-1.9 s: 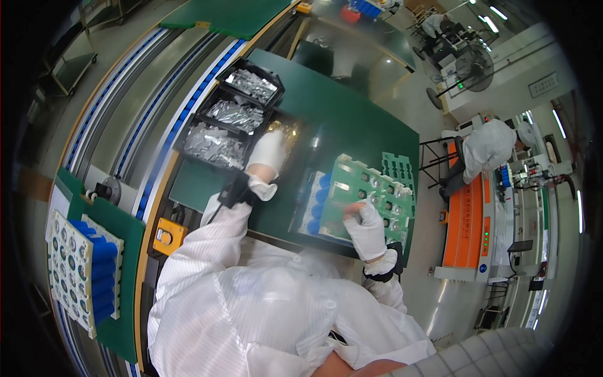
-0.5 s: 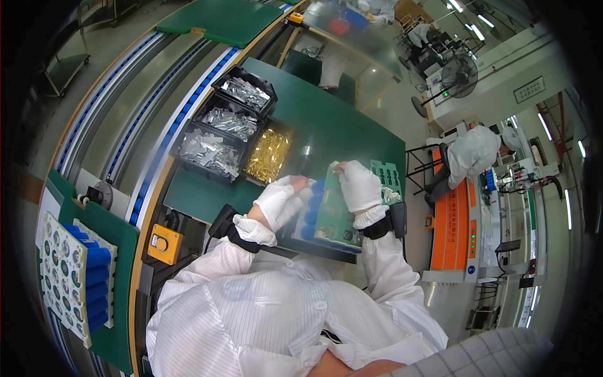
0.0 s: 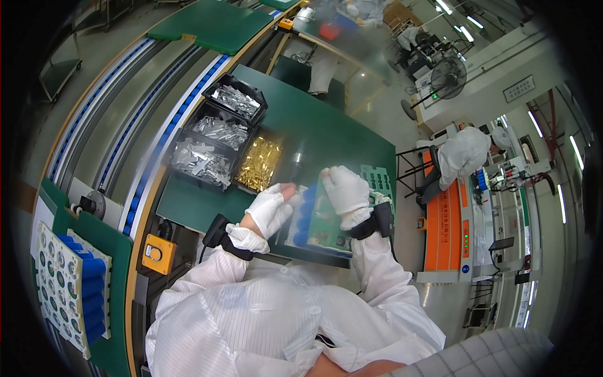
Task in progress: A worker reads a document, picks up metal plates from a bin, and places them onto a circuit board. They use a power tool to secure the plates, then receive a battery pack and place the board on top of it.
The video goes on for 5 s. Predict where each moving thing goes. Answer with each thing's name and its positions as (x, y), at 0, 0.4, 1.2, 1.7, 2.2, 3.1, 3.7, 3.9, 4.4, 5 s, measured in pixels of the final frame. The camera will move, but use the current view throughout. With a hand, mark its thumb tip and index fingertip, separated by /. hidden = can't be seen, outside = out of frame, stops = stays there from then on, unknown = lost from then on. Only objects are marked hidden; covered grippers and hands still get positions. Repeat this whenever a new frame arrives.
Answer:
left hand: (290, 189)/(292, 187) (304, 192)/(300, 193) (309, 199)/(307, 202) (274, 183)/(273, 184) (255, 170)/(258, 165) (314, 209)/(312, 211) (257, 186)/(253, 179) (254, 180)/(254, 177) (257, 174)/(254, 174) (314, 219)/(311, 225)
right hand: (325, 174)/(332, 177) (310, 205)/(310, 197) (326, 195)/(327, 188) (330, 192)/(330, 187) (325, 195)/(329, 193) (319, 212)/(324, 205) (324, 214)/(324, 211) (322, 215)/(324, 212) (317, 213)/(326, 211) (320, 231)/(324, 223)

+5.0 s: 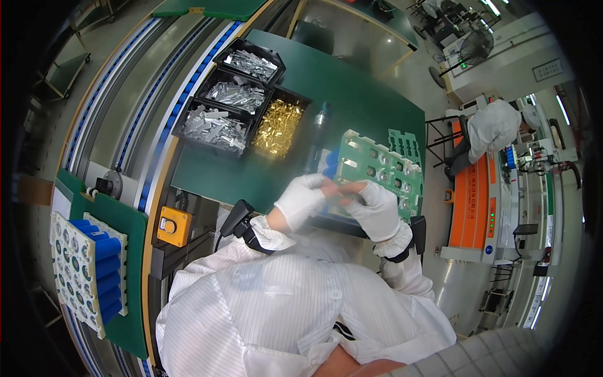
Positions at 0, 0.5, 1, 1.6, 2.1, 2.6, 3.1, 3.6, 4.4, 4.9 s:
teal and black cordless screwdriver: (315, 144) (315, 144) (315, 146) (314, 146) (385, 139) (455, 116) (440, 89) (445, 107) (440, 126) (448, 149)
left hand: (337, 187)/(334, 193) (303, 199)/(291, 193) (309, 201)/(299, 199) (313, 190)/(303, 203) (339, 212)/(327, 210) (338, 173)/(328, 169) (342, 177)/(332, 181) (342, 179)/(331, 186) (330, 178)/(323, 186) (327, 178)/(323, 184)
right hand: (343, 200)/(347, 191) (343, 202)/(346, 200) (333, 200)/(346, 200) (369, 185)/(364, 188) (408, 149)/(374, 127) (447, 116)/(433, 106) (422, 88)/(416, 85) (433, 104)/(423, 96) (420, 131)/(407, 120) (422, 162)/(403, 138)

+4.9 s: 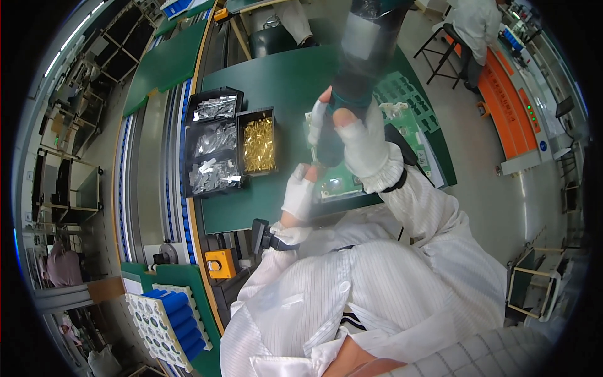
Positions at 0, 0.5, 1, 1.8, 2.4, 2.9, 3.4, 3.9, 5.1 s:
teal and black cordless screwdriver: (356, 80) (355, 86) (380, 92) (386, 89) (389, 94) (356, 101) (348, 101) (349, 102) (286, 131)
left hand: (315, 167)/(319, 172) (316, 166)/(321, 172) (321, 183)/(313, 178) (323, 186)/(318, 184) (321, 189)/(318, 185) (317, 189)/(315, 184) (317, 189)/(315, 185) (317, 190)/(315, 185) (290, 174)/(288, 175)
right hand: (335, 114)/(325, 98) (336, 131)/(324, 115) (357, 141)/(340, 108) (370, 128)/(345, 101) (372, 136)/(345, 108) (327, 162)/(319, 125) (318, 162)/(311, 120) (317, 163)/(313, 119) (348, 145)/(346, 122)

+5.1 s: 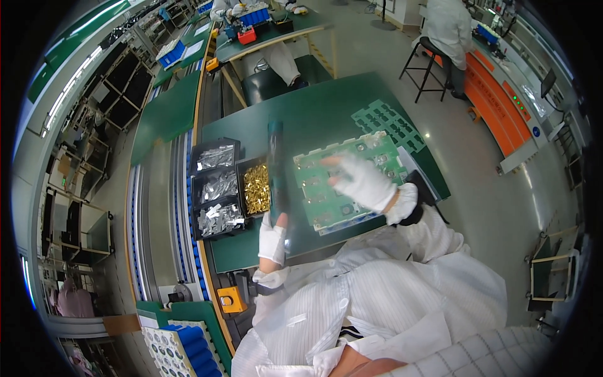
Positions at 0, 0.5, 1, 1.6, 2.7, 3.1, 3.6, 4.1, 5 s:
teal and black cordless screwdriver: (277, 174) (287, 184) stops
white paper document: (414, 172) (415, 186) (414, 178) (412, 167) stops
left hand: (286, 213)/(285, 214) (289, 228)/(280, 216) (221, 194)/(216, 187) (217, 209)/(212, 203) (219, 225)/(212, 215) (215, 224)/(212, 214) (215, 219)/(211, 215) (215, 224)/(210, 220) (219, 224)/(210, 217)
right hand: (332, 180)/(328, 160) (421, 160)/(422, 153) (386, 170)/(385, 156) (387, 172)/(385, 161) (390, 172)/(387, 165) stops

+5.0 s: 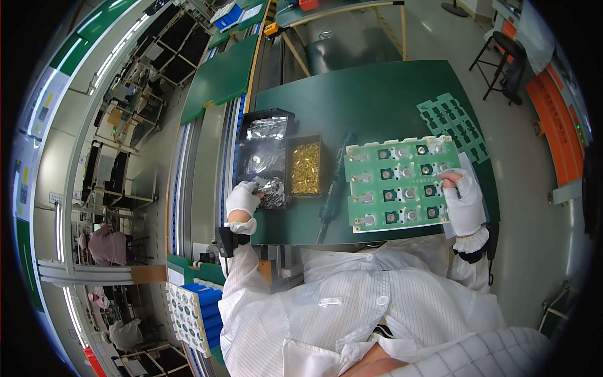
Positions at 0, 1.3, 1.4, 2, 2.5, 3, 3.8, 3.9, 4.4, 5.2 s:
bunch of silver metal plates: (260, 192) (303, 190) (332, 205) (348, 201) (361, 197) (371, 218) (361, 207) (361, 203) (353, 197) (348, 188)
silver metal plate: hidden hidden hidden hidden hidden hidden hidden (373, 195) (398, 148) (389, 154)
left hand: (262, 195)/(254, 187) (293, 182)/(300, 175) (324, 195)/(336, 187) (350, 193)/(368, 198) (360, 192)/(379, 184) (364, 204)/(378, 195) (363, 203)/(362, 196) (364, 203)/(364, 196) (349, 189)/(352, 192) (348, 188)/(353, 174)
right hand: (446, 183)/(445, 178) (406, 197)/(404, 180) (372, 205)/(367, 180) (351, 204)/(343, 181) (361, 231)/(359, 172) (365, 231)/(363, 194) (375, 204)/(379, 195) (379, 197)/(382, 189) (403, 145)/(401, 140) (410, 165)/(410, 157)

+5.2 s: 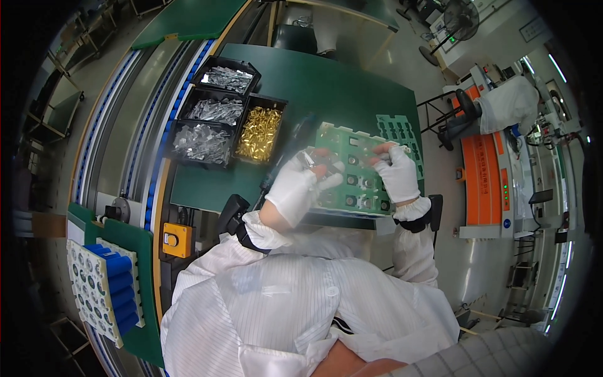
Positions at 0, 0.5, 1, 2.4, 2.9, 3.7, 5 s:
bunch of silver metal plates: (320, 162) (321, 164) (330, 182) (324, 173) (331, 171) (357, 194) (350, 180)
left hand: (325, 161)/(327, 150) (328, 164)/(329, 159) (346, 186)/(340, 181) (329, 171)/(335, 160) (332, 169)/(331, 160) (361, 198)/(352, 200) (352, 180)/(356, 181)
right hand: (374, 160)/(376, 153) (366, 158)/(367, 154) (353, 185)/(354, 178) (372, 190)/(371, 186) (364, 200)/(365, 194) (366, 200)/(369, 197) (361, 188)/(358, 180)

